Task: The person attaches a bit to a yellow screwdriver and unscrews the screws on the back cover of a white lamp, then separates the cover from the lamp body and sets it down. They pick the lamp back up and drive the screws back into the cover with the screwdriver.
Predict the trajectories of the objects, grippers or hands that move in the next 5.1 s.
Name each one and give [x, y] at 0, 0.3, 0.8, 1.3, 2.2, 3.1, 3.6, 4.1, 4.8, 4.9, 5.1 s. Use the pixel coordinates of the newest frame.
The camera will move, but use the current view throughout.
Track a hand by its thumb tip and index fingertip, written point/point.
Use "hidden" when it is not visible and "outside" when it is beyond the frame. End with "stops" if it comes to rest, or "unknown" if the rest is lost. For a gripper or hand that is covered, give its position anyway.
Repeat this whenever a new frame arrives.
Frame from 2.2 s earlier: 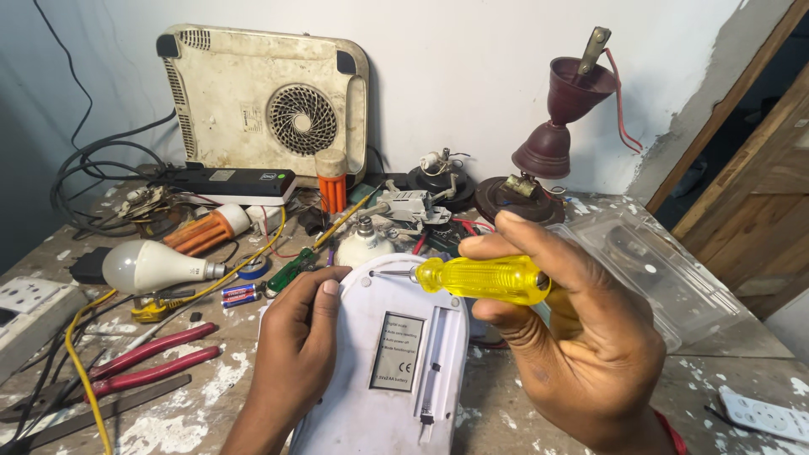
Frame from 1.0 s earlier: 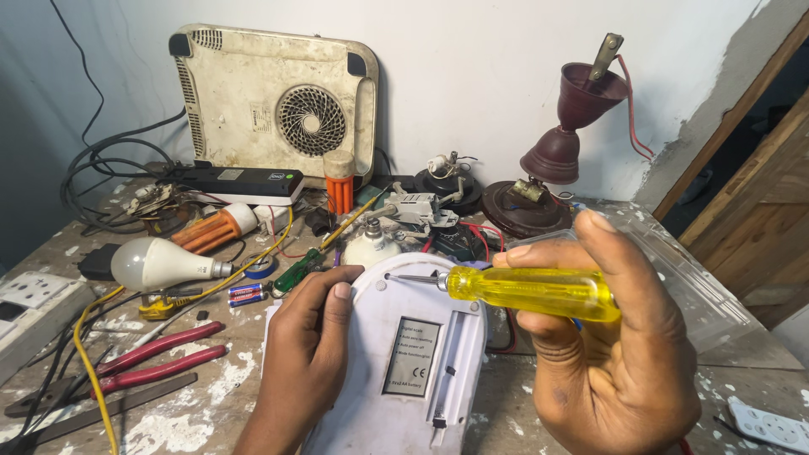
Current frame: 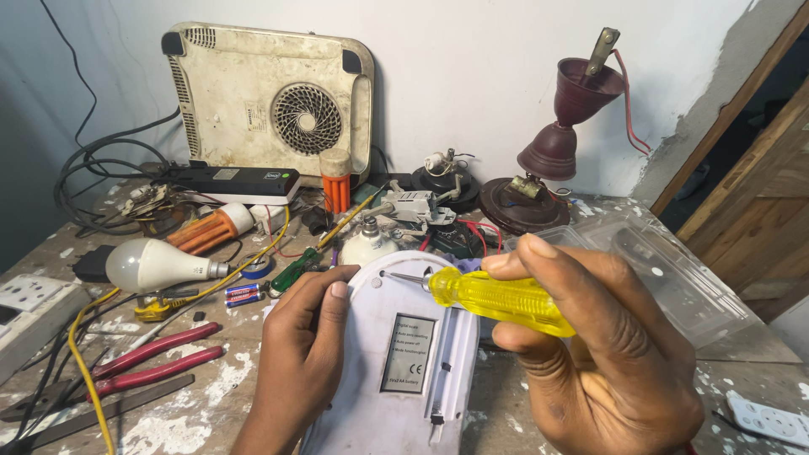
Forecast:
yellow screwdriver: [480, 294] [485, 280] [483, 282] [478, 252] [480, 257] [474, 268] [489, 283] [482, 264] stops
right hand: [501, 317]/[528, 237] [514, 307]/[535, 225] [501, 297]/[523, 226] [480, 268]/[505, 185] [484, 272]/[508, 205] [476, 280]/[499, 229] [473, 308]/[517, 228] [524, 281]/[533, 222] [500, 284]/[514, 232] [485, 290]/[513, 230] [494, 271]/[513, 216]

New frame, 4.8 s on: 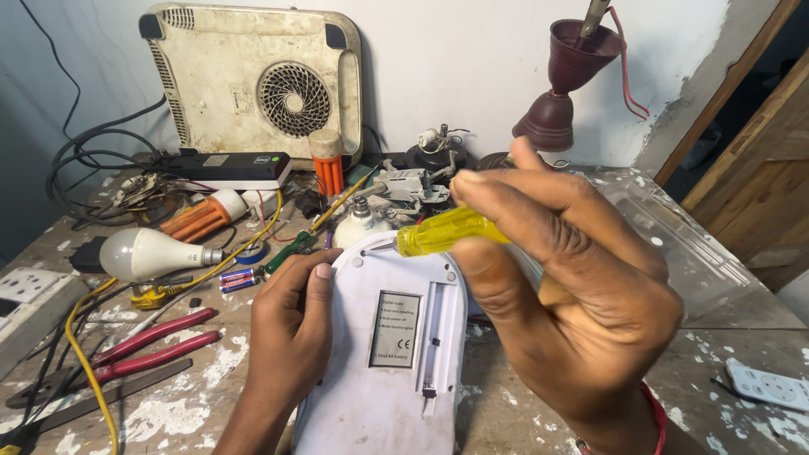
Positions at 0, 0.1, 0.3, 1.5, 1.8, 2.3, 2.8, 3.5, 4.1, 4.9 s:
yellow screwdriver: [439, 234] [441, 232] [439, 233] [441, 225] [453, 224] [450, 228] [447, 229] [446, 230] [448, 228] [458, 219]
right hand: [458, 248]/[471, 193] [443, 254]/[470, 191] [456, 235]/[472, 176] [438, 228]/[462, 155] [473, 229]/[487, 154] [468, 244]/[472, 161] [462, 242]/[486, 164] [465, 247]/[472, 182] [456, 245]/[468, 166] [474, 220]/[504, 159]

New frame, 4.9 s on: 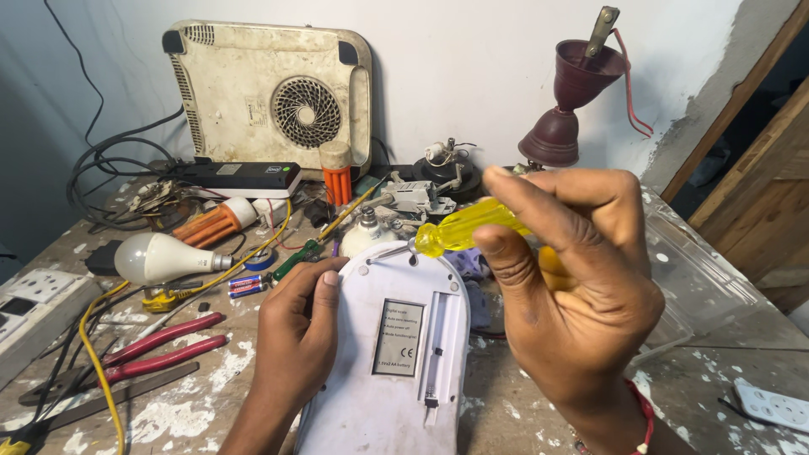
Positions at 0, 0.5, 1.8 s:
right hand: [474, 231]/[503, 172] [466, 239]/[492, 174] [499, 235]/[502, 174]

